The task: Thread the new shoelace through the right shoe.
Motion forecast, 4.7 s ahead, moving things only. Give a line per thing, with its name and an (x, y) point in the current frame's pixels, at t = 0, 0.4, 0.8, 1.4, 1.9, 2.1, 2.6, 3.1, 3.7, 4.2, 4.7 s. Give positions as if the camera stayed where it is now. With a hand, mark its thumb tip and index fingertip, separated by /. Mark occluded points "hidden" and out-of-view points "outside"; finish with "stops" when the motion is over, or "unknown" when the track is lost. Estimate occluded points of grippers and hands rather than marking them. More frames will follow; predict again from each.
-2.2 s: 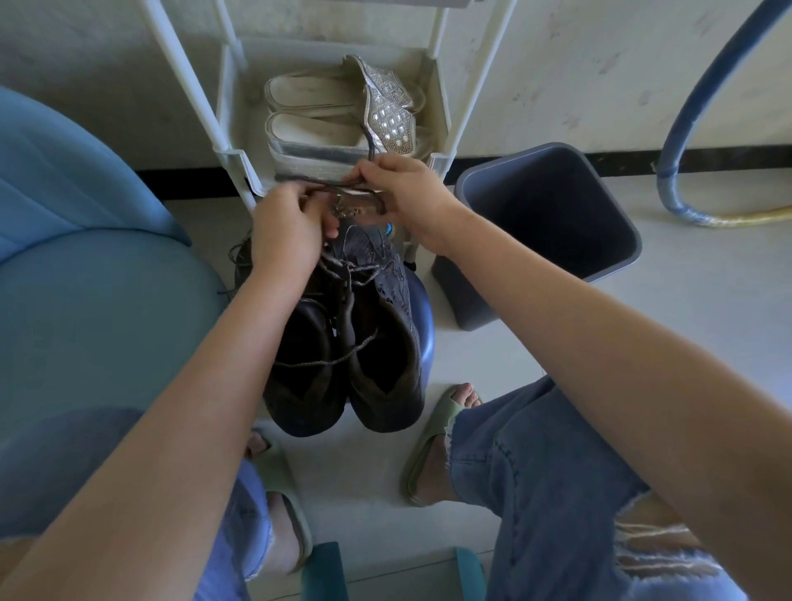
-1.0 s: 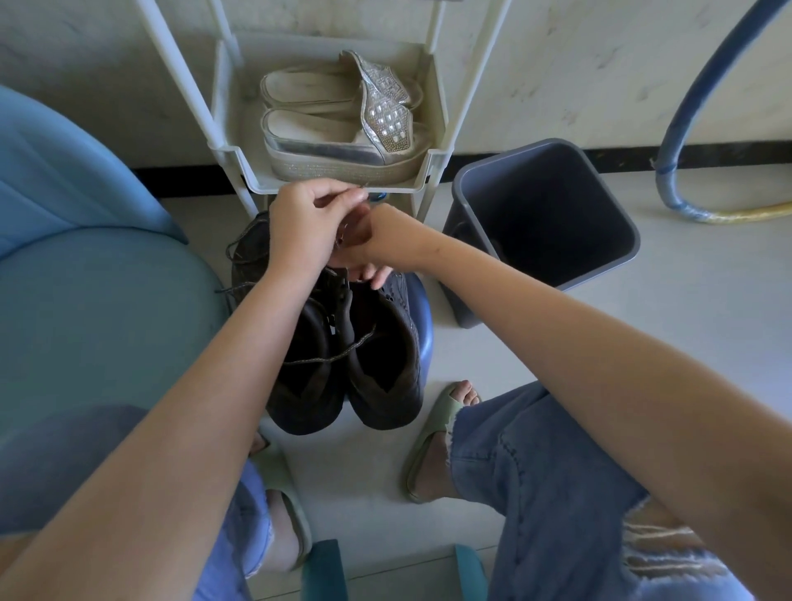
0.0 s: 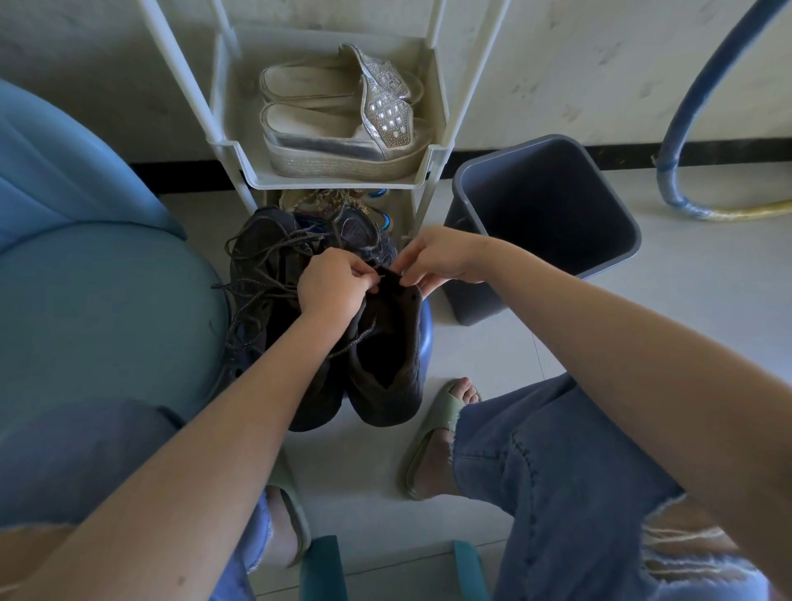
dark shoelace: (295, 258) (294, 264) (298, 265) (427, 252) (409, 228) (439, 203) (393, 273) (434, 269) (391, 260) (430, 267) (416, 284)
left hand: (375, 270)/(379, 273) (381, 273)/(375, 261) (377, 279)/(386, 260) (358, 257)/(378, 254) (373, 288)/(332, 276) (368, 284)/(336, 283) (369, 290)/(341, 269) (355, 288)/(337, 255) (353, 282)/(339, 268) (350, 277)/(347, 267) (365, 284)/(354, 268)
right hand: (409, 285)/(391, 283) (391, 271)/(393, 280) (384, 272)/(384, 278) (435, 178)/(430, 192) (430, 182)/(428, 194) (502, 128)/(490, 134) (398, 278)/(398, 276) (486, 259)/(486, 247) (399, 271)/(411, 266) (379, 230)/(396, 239) (391, 234)/(373, 231)

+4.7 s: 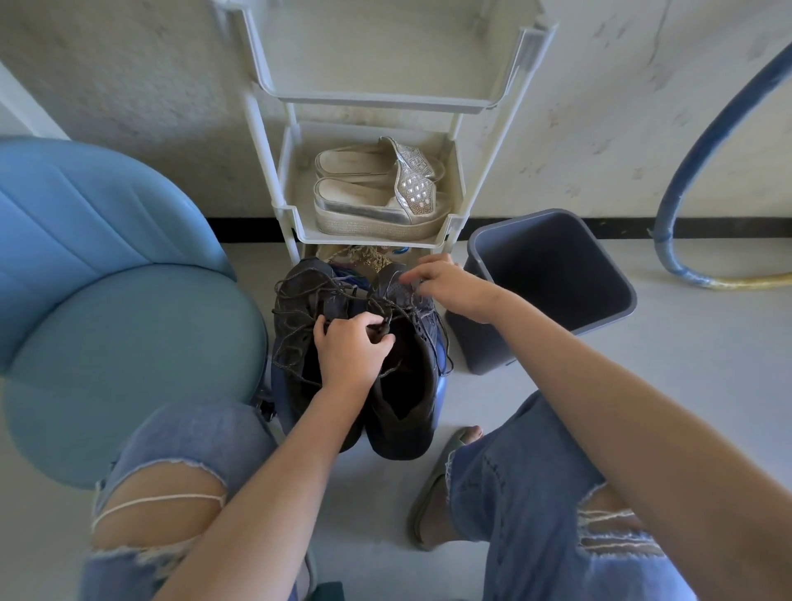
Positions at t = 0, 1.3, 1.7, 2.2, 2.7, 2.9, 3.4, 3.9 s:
dark shoelace: (433, 327) (396, 309) (393, 316) stops
left hand: (390, 325)/(380, 311) (391, 332)/(406, 323) (398, 339)/(410, 329) stops
right hand: (414, 284)/(399, 281) (392, 300)/(390, 306) (397, 300)/(399, 309) (398, 302)/(391, 307) (404, 300)/(395, 304) (400, 299)/(392, 305) (391, 311)/(396, 305) (389, 310)/(394, 307)

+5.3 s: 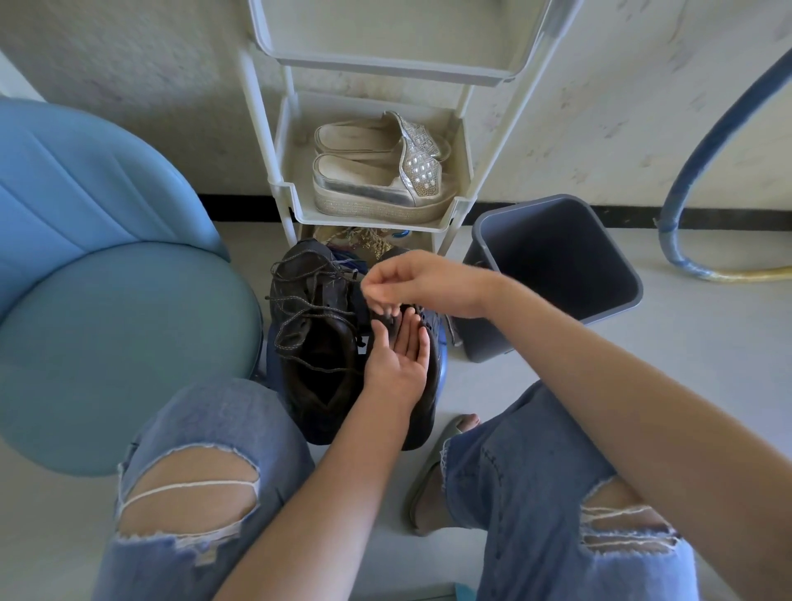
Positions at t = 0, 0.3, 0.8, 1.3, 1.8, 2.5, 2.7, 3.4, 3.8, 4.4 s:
dark shoelace: (384, 310) (404, 284) (397, 271) (368, 284) (374, 284) (363, 273) (376, 247) (398, 269) (407, 266) (428, 257)
left hand: (382, 315)/(412, 310) (384, 317)/(413, 320) (391, 323)/(393, 298) (343, 249)/(362, 269) (360, 307)/(368, 291) (374, 283)/(386, 286) (350, 277)/(373, 281) (426, 225)/(429, 265) (418, 227)/(428, 231) (415, 256)/(409, 253)
right hand: (369, 291)/(369, 299) (392, 235)/(391, 241) (398, 220)/(392, 223) (393, 328)/(370, 302) (365, 273)/(372, 278) (366, 238)/(360, 253) (427, 185)/(418, 192) (397, 295)/(393, 292) (400, 307)/(398, 301) (463, 215)/(446, 223)

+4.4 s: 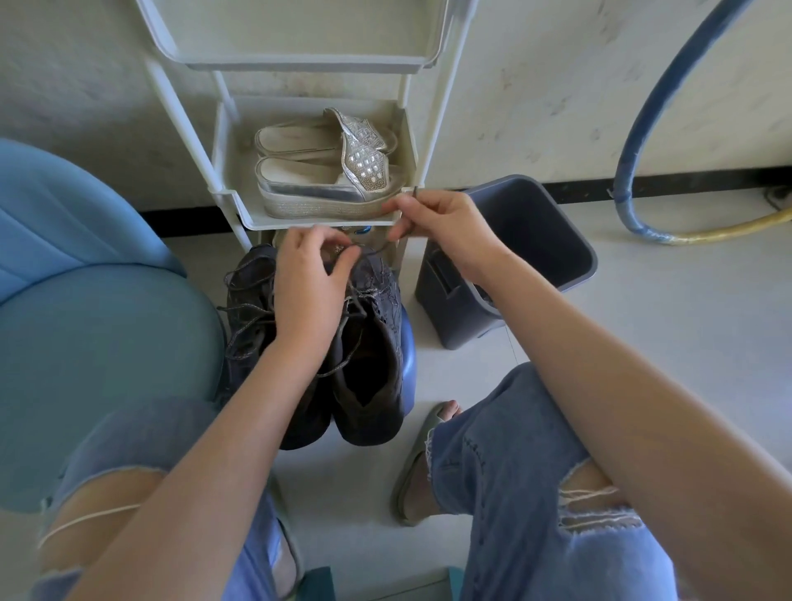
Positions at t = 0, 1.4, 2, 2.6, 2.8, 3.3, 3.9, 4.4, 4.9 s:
dark shoelace: (371, 250) (373, 303) (376, 307) (380, 293) (382, 311) (362, 323) (363, 296) (375, 296) (341, 308)
left hand: (357, 250)/(352, 249) (377, 338)/(375, 314) (377, 339)/(373, 315) (381, 334)/(378, 317) (382, 337)/(383, 320) (373, 341)/(376, 325) (378, 327)/(377, 318) (380, 344)/(388, 314) (346, 311)/(361, 316)
right hand: (401, 205)/(387, 215) (387, 305)/(387, 308) (379, 309)/(382, 303) (380, 312)/(369, 309) (382, 326)/(375, 320) (359, 331)/(361, 329) (355, 282)/(358, 295) (389, 292)/(401, 312) (383, 341)/(382, 336)

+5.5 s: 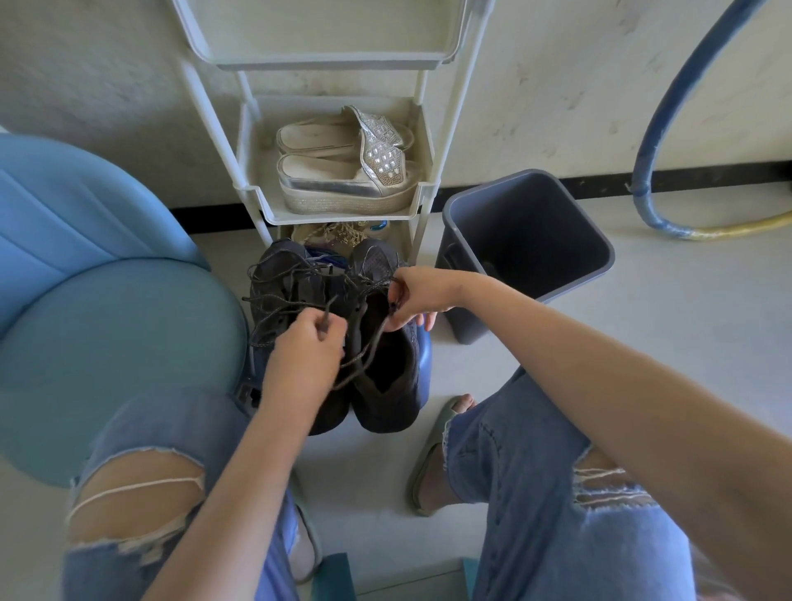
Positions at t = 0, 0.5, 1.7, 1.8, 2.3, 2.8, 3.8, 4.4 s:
dark shoelace: (355, 359) (375, 337) (371, 314) (356, 297) (354, 261) (397, 250) (386, 264) (402, 247)
left hand: (345, 313)/(344, 318) (374, 325)/(389, 332) (359, 296)/(361, 312) (336, 277)/(341, 290) (351, 242)/(365, 242) (369, 262)/(380, 280) (381, 235)/(396, 236) (384, 254)/(387, 258)
right hand: (388, 329)/(394, 305) (391, 332)/(404, 331) (389, 331)/(407, 326) (389, 331)/(408, 326) (395, 305)/(394, 306) (424, 190)/(418, 198) (392, 273)/(384, 265) (407, 199)/(398, 203)

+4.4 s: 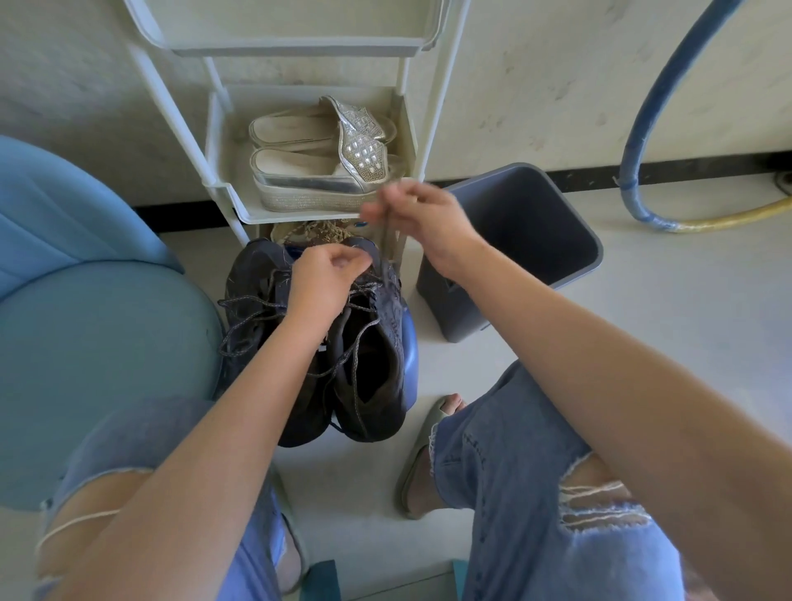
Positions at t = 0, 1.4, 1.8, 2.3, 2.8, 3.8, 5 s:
dark shoelace: (384, 248) (378, 286) (376, 284) (375, 289) (376, 297) (371, 301) (337, 298)
left hand: (365, 255)/(368, 260) (374, 321)/(376, 301) (375, 321)/(376, 298) (373, 321)/(374, 299) (373, 322)/(372, 300) (373, 315)/(379, 315) (369, 311)/(378, 319)
right hand: (388, 197)/(378, 201) (388, 283)/(383, 276) (387, 287)/(377, 273) (387, 291)/(378, 277) (374, 296)/(382, 295) (373, 304)/(369, 307) (304, 265)/(304, 270)

